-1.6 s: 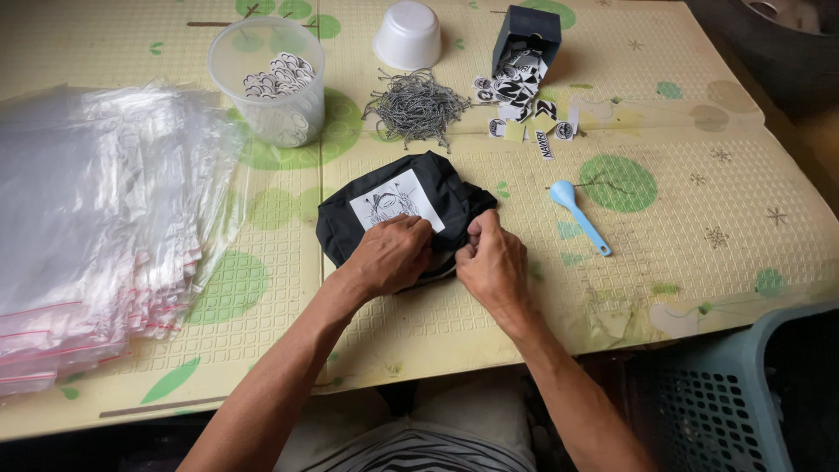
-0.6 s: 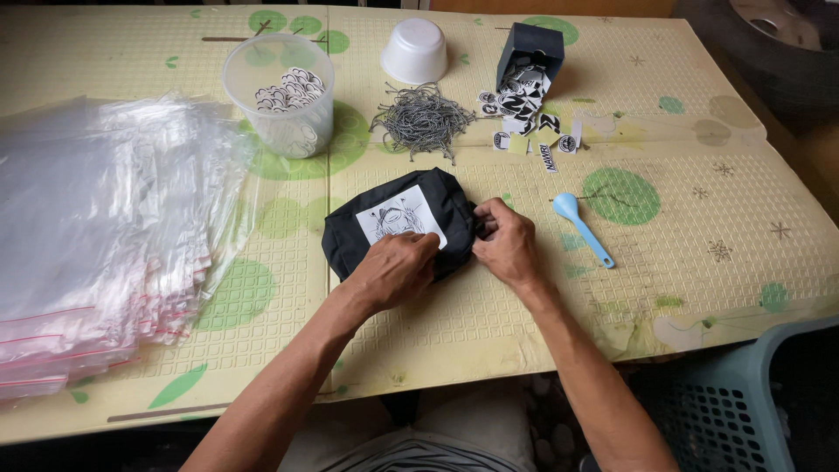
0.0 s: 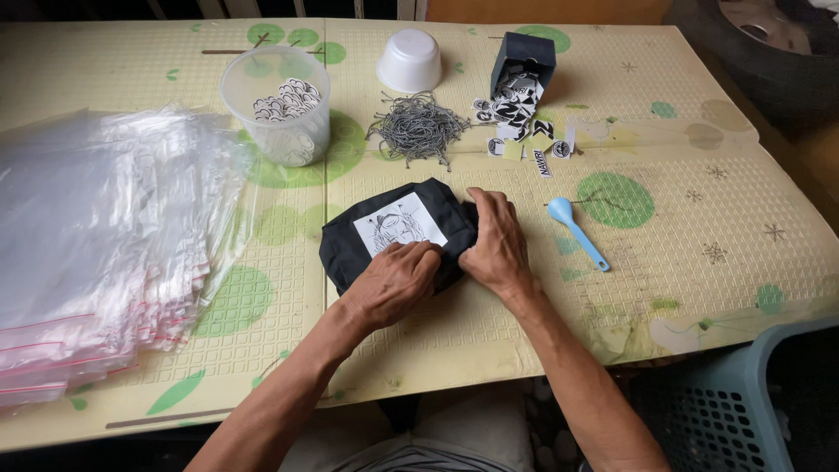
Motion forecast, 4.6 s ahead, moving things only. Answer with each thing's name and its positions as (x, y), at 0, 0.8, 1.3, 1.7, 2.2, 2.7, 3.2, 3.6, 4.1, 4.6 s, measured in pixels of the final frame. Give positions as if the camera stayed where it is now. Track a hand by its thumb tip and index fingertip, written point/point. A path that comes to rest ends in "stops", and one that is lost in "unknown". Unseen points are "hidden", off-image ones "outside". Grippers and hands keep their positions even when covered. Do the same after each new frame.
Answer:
black pouch with white printed label: (400, 237) (398, 239) (400, 240) (397, 241) (397, 243) (397, 244) (398, 244) (396, 243) (396, 246) (388, 252)
left hand: (431, 279)/(428, 272) (431, 273)/(427, 267) (431, 273)/(426, 264) (432, 269)/(425, 268) (429, 275)/(428, 273) (435, 281)/(432, 275) (435, 272)/(434, 269) (428, 280)/(428, 276) (427, 288)/(426, 281) (416, 291)/(422, 286)
right hand: (470, 238)/(470, 188) (452, 232)/(459, 215) (464, 266)/(474, 265) (473, 256)/(469, 251) (470, 263)/(471, 266) (472, 255)/(475, 255) (445, 278)/(456, 277) (446, 275)/(459, 276) (473, 264)/(484, 268) (466, 275)/(478, 260)

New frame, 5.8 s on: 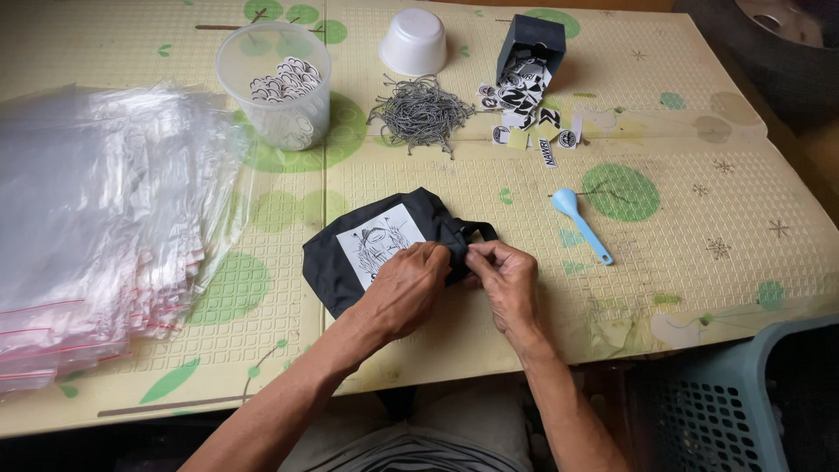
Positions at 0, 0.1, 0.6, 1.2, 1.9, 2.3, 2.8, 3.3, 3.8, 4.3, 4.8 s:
black pouch with white printed label: (384, 252) (383, 251) (382, 249) (384, 249) (386, 239) (399, 241) (405, 241) (397, 240) stops
left hand: (439, 271)/(437, 275) (441, 270)/(435, 274) (435, 263)/(434, 266) (437, 266)/(438, 267) (443, 277)/(432, 232) (448, 280)/(432, 213) (409, 239)/(395, 195) (376, 208)/(378, 184) (379, 291)/(373, 262) (368, 276)/(369, 273) (374, 274)/(364, 262)
right hand: (468, 253)/(467, 248) (466, 248)/(470, 243) (459, 263)/(462, 243) (460, 256)/(466, 245) (475, 259)/(464, 261) (405, 225)/(426, 196) (408, 223)/(427, 190) (407, 221)/(426, 185) (413, 246)/(414, 214) stops

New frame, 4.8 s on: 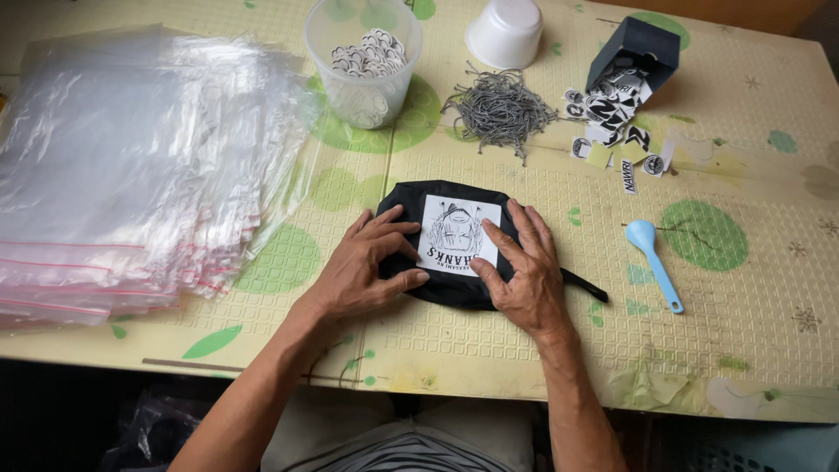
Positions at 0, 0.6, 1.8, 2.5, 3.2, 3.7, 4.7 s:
left hand: (428, 278)/(418, 262) (430, 300)/(420, 261) (425, 283)/(409, 210) (424, 281)/(409, 212) (424, 282)/(409, 214) stops
right hand: (469, 260)/(483, 221) (488, 251)/(491, 213) (527, 93)/(532, 97) (562, 55)/(570, 52) (523, 120)/(520, 127) (550, 76)/(551, 71) (551, 74)/(558, 69)

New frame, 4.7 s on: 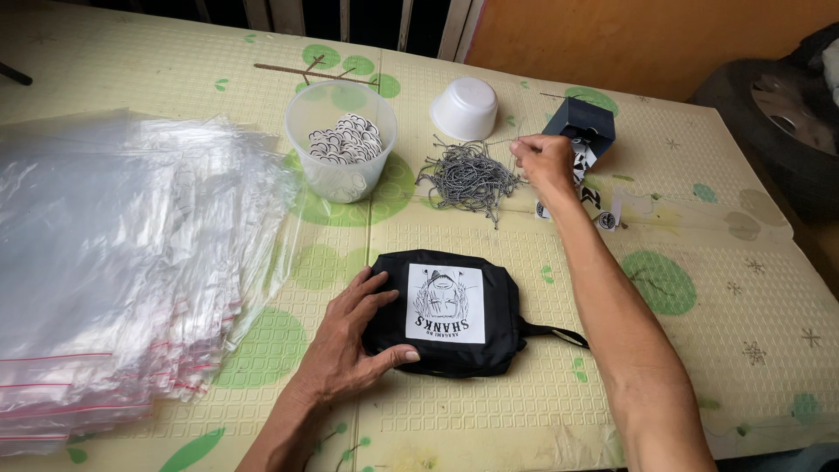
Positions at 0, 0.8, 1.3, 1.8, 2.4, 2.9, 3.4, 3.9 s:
thin grey tag string: (506, 142) (515, 155) (493, 246) (488, 286) (494, 303) (497, 306) (501, 318) (505, 329)
left hand: (416, 357)/(396, 293) (405, 345)/(395, 289) (470, 261)/(478, 246) (475, 289)/(474, 292) (493, 310)/(487, 313) (489, 309)/(487, 302) (514, 328)/(498, 325) (518, 334)/(503, 332)
right hand: (512, 147)/(517, 142) (516, 148)/(518, 147) (495, 243)/(492, 254) (495, 285)/(493, 292) (497, 276)/(494, 281) (497, 293)/(501, 297) (503, 301)/(502, 313) (508, 299)/(503, 307)

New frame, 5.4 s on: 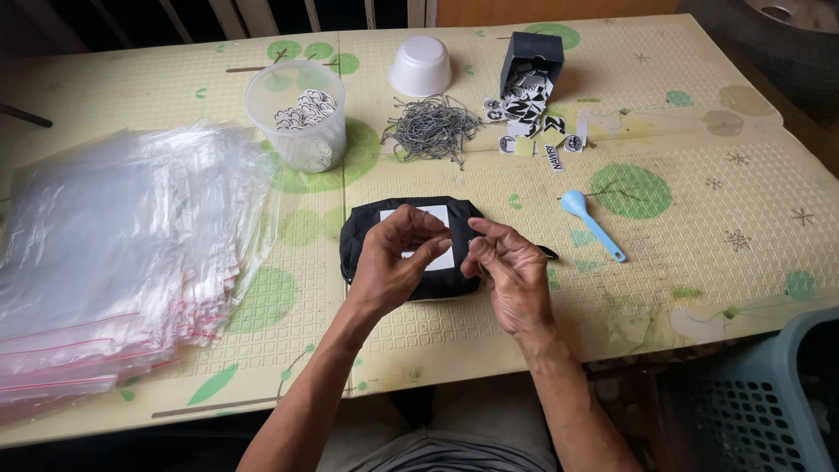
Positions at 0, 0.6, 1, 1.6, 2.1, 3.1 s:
thin grey tag string: (461, 245) (455, 254) (443, 252) (450, 257) (463, 263) (463, 314)
left hand: (449, 242)/(443, 227) (451, 245)/(444, 226) (438, 233)/(429, 217) (449, 250)/(436, 242) (455, 256)/(440, 238) (457, 316)/(452, 306)
right hand: (473, 239)/(473, 225) (473, 242)/(460, 250) (464, 242)/(451, 240) (453, 264)/(453, 253) (474, 266)/(471, 266) (471, 319)/(471, 315)

